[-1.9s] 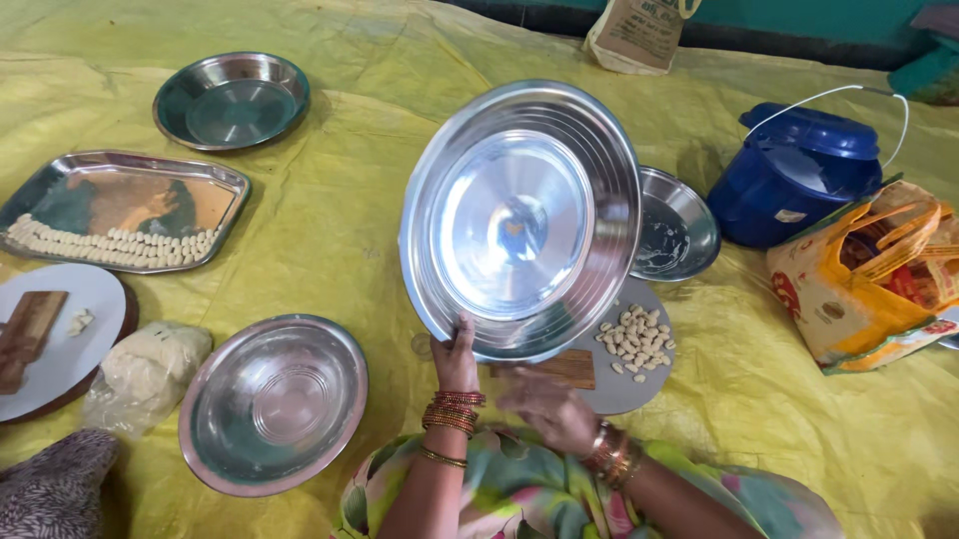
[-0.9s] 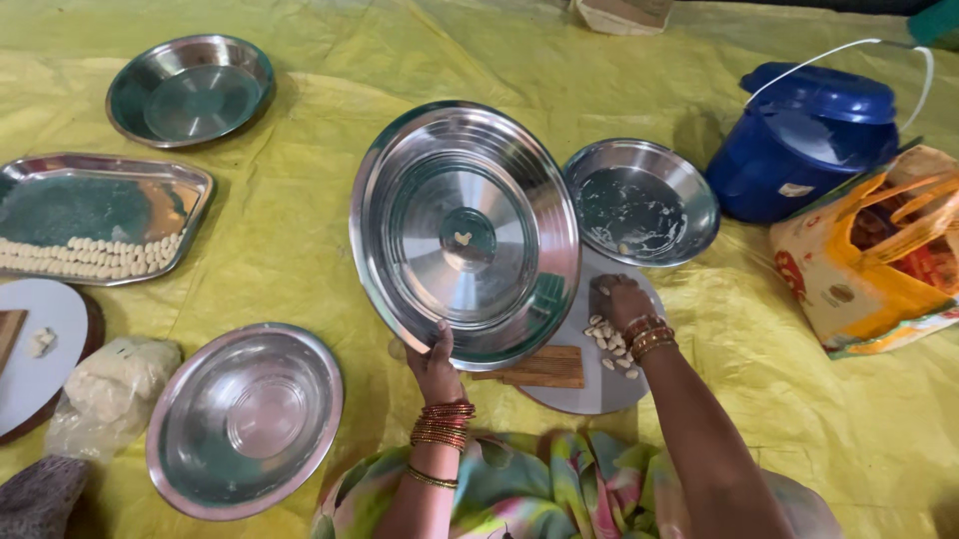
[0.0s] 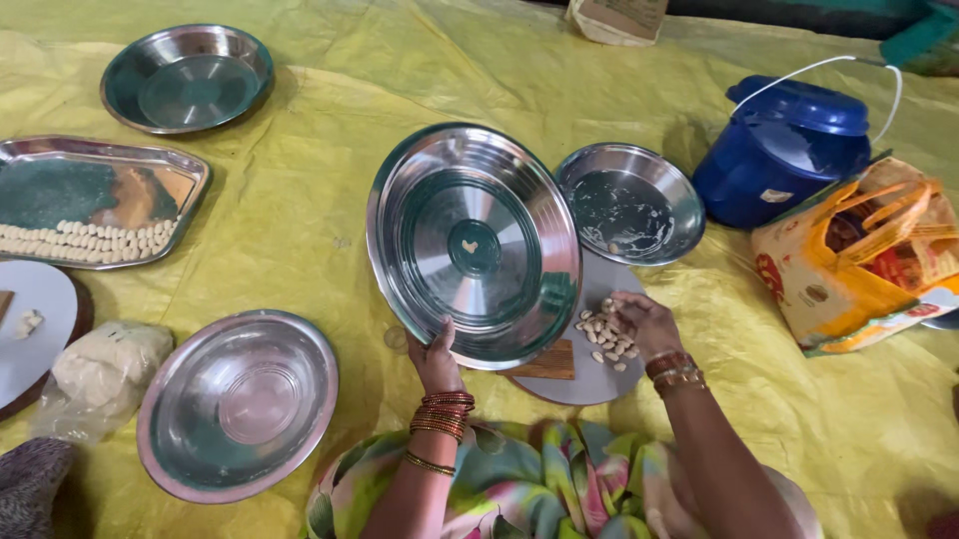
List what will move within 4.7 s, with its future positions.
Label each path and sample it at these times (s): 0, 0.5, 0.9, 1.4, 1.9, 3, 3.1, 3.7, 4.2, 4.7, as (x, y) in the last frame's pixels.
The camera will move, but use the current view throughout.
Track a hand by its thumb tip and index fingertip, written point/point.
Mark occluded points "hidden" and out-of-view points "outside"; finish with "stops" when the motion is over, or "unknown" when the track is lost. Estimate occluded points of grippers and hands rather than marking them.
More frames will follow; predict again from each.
large round steel platter: (474, 246) (499, 286) (537, 295) (543, 297) (544, 295) (454, 264) (455, 265) (465, 265) (501, 269) (525, 275)
small dough piece: (613, 304) (579, 285) (555, 274) (553, 279) (551, 278) (466, 253) (465, 251) (473, 253) (507, 257) (532, 261)
small dough piece: hidden hidden hidden hidden hidden hidden hidden hidden (593, 248) (539, 270)
left hand: (448, 318)/(425, 302) (460, 352)/(440, 336) (477, 361)/(463, 354) (488, 363)/(478, 354) (487, 360)/(474, 349) (437, 339)/(423, 326) (438, 339)/(423, 327) (443, 336)/(428, 323) (472, 340)/(456, 325) (487, 345)/(476, 333)
right hand: (621, 305)/(615, 297) (594, 280)/(586, 274) (566, 272)/(560, 269) (562, 277)/(558, 273) (559, 273)/(554, 270) (605, 335)/(607, 316) (601, 343)/(605, 319) (602, 330)/(606, 318) (606, 253)/(602, 244) (549, 270)/(544, 263)

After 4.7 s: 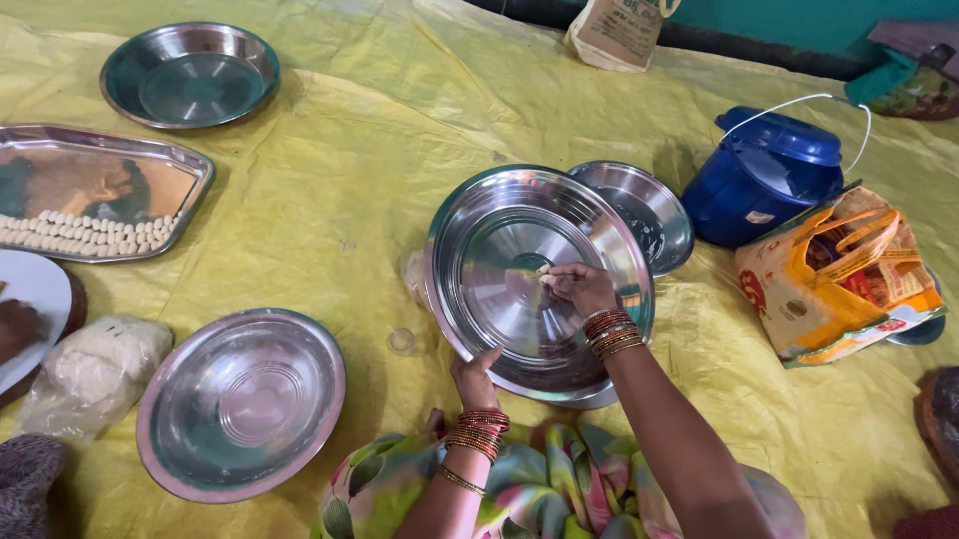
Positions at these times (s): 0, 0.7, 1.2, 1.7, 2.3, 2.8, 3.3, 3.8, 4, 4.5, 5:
large round steel platter: (536, 283) (511, 275) (467, 267) (469, 266) (476, 269) (482, 271) (527, 279) (529, 283) (529, 281) (506, 271) (494, 270)
small dough piece: (544, 269) (519, 263) (474, 256) (477, 253) (483, 256) (486, 258) (531, 267) (531, 271) (532, 269) (510, 260) (500, 259)
small dough piece: (547, 279) (524, 272) (481, 264) (484, 260) (488, 263) (492, 265) (537, 274) (539, 278) (540, 277) (518, 267) (507, 266)
small dough piece: hidden hidden hidden hidden hidden (624, 302) (531, 282) (529, 281) (529, 280) (507, 270) (497, 269)
left hand: (497, 350)/(486, 338) (477, 345)/(461, 328) (454, 340)/(439, 330) (455, 335)/(438, 325) (460, 336)/(444, 326) (466, 339)/(448, 325) (502, 349)/(486, 334) (506, 354)/(490, 337) (504, 352)/(490, 337) (488, 347)/(469, 329) (480, 344)/(456, 326)
right hand: (556, 279)/(552, 272) (642, 265)/(639, 258) (625, 324)/(625, 316) (617, 329)/(616, 323) (612, 329)/(612, 320) (630, 305)/(631, 297) (541, 286)/(540, 281) (538, 285)/(539, 285) (548, 282)/(546, 281) (641, 297)/(640, 289) (618, 349)/(611, 333)

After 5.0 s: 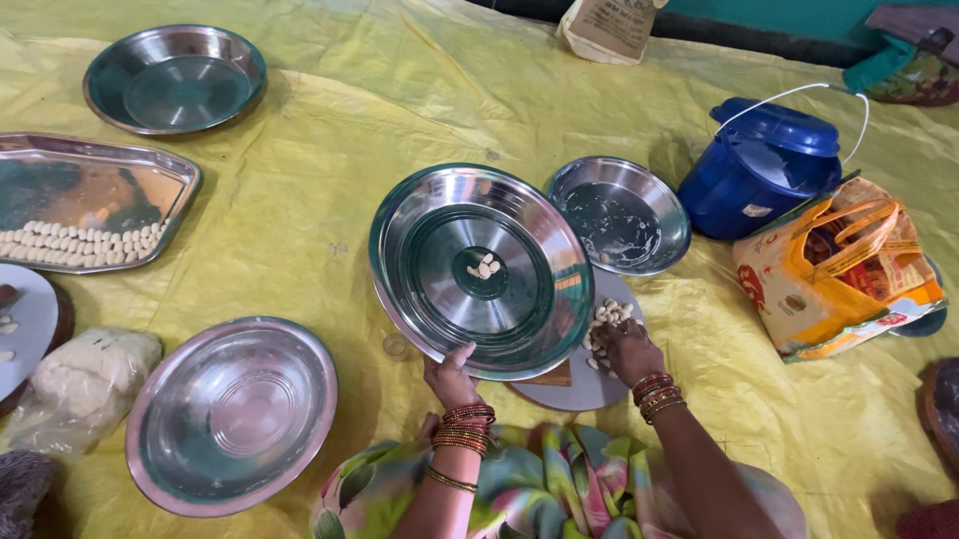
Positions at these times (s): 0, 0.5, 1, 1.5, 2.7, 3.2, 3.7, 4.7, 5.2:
large round steel platter: (481, 271) (489, 271) (549, 281) (560, 284) (482, 268) (476, 269) (485, 270) (516, 276) (516, 277)
small dough piece: (487, 259) (495, 259) (557, 268) (567, 272) (491, 255) (486, 255) (493, 258) (522, 263) (521, 265)
small dough piece: (494, 266) (501, 266) (561, 278) (572, 283) (496, 263) (491, 262) (499, 265) (528, 271) (528, 272)
small dough piece: (484, 269) (492, 269) (549, 280) (558, 283) (486, 267) (481, 266) (489, 269) (516, 274) (516, 276)
small dough piece: hidden (627, 312) (567, 251) (560, 265) (482, 252) (477, 251) (486, 255) (514, 261) (514, 261)
small dough piece: hidden hidden hidden hidden hidden hidden (642, 287) (535, 282) (532, 282)
left hand: (469, 345)/(444, 328) (473, 346)/(453, 330) (499, 353)/(489, 352) (502, 354)/(491, 347) (466, 343)/(447, 328) (456, 341)/(439, 330) (462, 341)/(445, 328) (491, 353)/(469, 334) (492, 355)/(466, 331)
right hand: (610, 346)/(603, 331) (625, 316)/(630, 309) (573, 252)/(569, 245) (569, 261)/(562, 256) (640, 281)/(639, 281) (631, 306)/(633, 300) (640, 288)/(643, 284) (545, 282)/(541, 278) (546, 282)/(543, 279)

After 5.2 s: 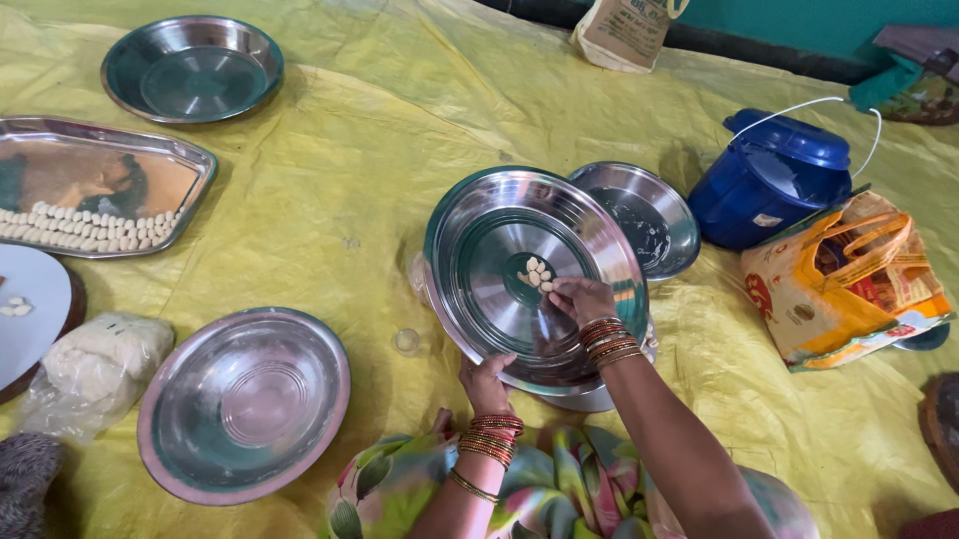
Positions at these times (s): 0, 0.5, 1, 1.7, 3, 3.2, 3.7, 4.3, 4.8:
small dough piece: hidden hidden hidden (652, 345) (544, 303) (543, 303) (541, 303) (540, 293) (524, 291)
right hand: (561, 286)/(558, 283) (558, 291)/(557, 286) (566, 286)/(564, 284) (664, 335)/(659, 332) (549, 309)/(549, 298) (547, 308)/(548, 299) (546, 310)/(550, 303) (663, 273)/(664, 267) (650, 325)/(648, 318)

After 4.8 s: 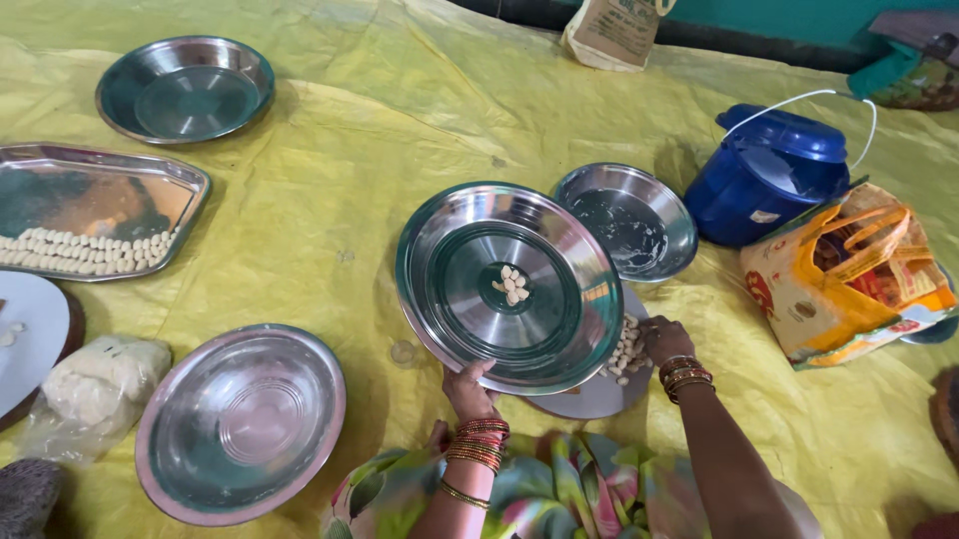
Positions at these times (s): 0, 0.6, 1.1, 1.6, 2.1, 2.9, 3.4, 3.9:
large round steel platter: (509, 287) (515, 289) (523, 289) (549, 298) (553, 297) (547, 297) (488, 281) (495, 285)
small dough piece: (514, 274) (521, 278) (529, 277) (556, 284) (556, 285) (555, 285) (496, 268) (503, 272)
small dough piece: (520, 281) (527, 285) (535, 284) (561, 293) (562, 294) (558, 294) (502, 276) (508, 281)
small dough piece: (509, 284) (515, 288) (523, 287) (549, 293) (550, 294) (547, 294) (491, 279) (498, 283)
small dough piece: (506, 273) (512, 275) (522, 274) (549, 281) (548, 281) (546, 279) (489, 265) (495, 269)
small dough piece: (521, 293) (527, 297) (535, 296) (560, 305) (561, 306) (557, 306) (504, 288) (511, 291)
small dough piece: (512, 298) (518, 300) (525, 299) (550, 307) (550, 308) (547, 307) (495, 292) (500, 295)
small dough piece: hidden (639, 330) (679, 262) (553, 269) (542, 284) (538, 283) (482, 271) (486, 274)
left hand: (489, 363)/(466, 342) (490, 363)/(469, 340) (497, 362)/(479, 343) (508, 362)/(490, 350) (508, 362)/(492, 355) (505, 361)/(489, 351) (473, 357)/(451, 337) (476, 360)/(453, 339)
right hand: (644, 325)/(641, 318) (641, 331)/(646, 325) (685, 261)/(685, 255) (558, 267)/(547, 257) (550, 279)/(539, 279) (565, 258)/(554, 250) (643, 323)/(645, 323) (632, 369)/(643, 372)

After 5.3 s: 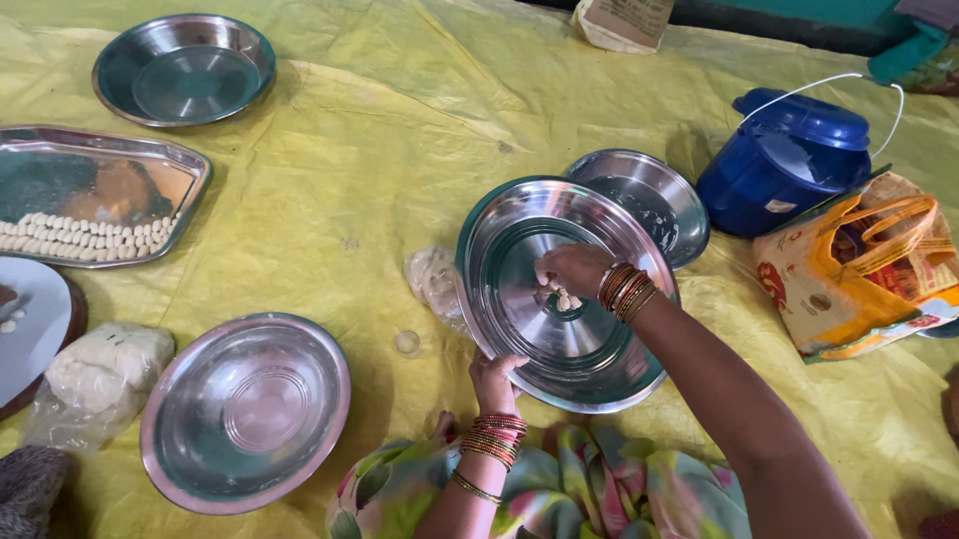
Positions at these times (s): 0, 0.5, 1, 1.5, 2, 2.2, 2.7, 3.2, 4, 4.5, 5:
large round steel platter: (565, 292) (563, 291) (562, 293) (534, 286) (514, 281) (517, 283) (533, 285) (550, 292) stops
small dough piece: hidden hidden hidden (541, 274) (522, 270) (526, 271) (540, 273) hidden hidden hidden hidden
small dough piece: hidden hidden hidden (546, 282) (527, 278) (530, 279) (545, 281) hidden hidden hidden hidden
small dough piece: hidden hidden hidden (536, 284) (517, 280) (519, 281) (535, 284) hidden hidden hidden hidden
small dough piece: hidden hidden hidden (533, 271) (513, 266) (517, 267) (532, 270) hidden hidden hidden hidden
small dough piece: (574, 302) (564, 300) (555, 297) (546, 294) (528, 288) (532, 290) (545, 293) hidden hidden hidden hidden
small dough piece: (563, 302) (560, 303) (559, 303) (535, 296) (519, 292) (521, 294) (536, 296) hidden hidden hidden hidden
small dough piece: hidden hidden hidden (524, 275) (505, 272) (509, 273) (523, 273) hidden hidden hidden hidden
small dough piece: (548, 286) (543, 288) (544, 287) (522, 287) (503, 283) (507, 285) (521, 286) hidden hidden hidden hidden
small dough piece: hidden hidden hidden hidden hidden (655, 359) (614, 293) (536, 290) (537, 296) stops
left hand: (519, 357)/(505, 343) (515, 356)/(499, 340) (515, 357)/(500, 339) (499, 354)/(485, 336) (489, 354)/(474, 335) (491, 354)/(474, 333) (503, 356)/(485, 335) (515, 358)/(503, 346) stops
right hand: (555, 284)/(549, 281) (540, 281)/(542, 285) (541, 286)/(538, 283) (663, 272)/(662, 264) (660, 360)/(663, 351) (653, 363)/(669, 358) (631, 289)/(629, 285) (549, 299)/(543, 291) (547, 286)/(548, 286) (538, 287)/(533, 276) (539, 285)/(536, 282)

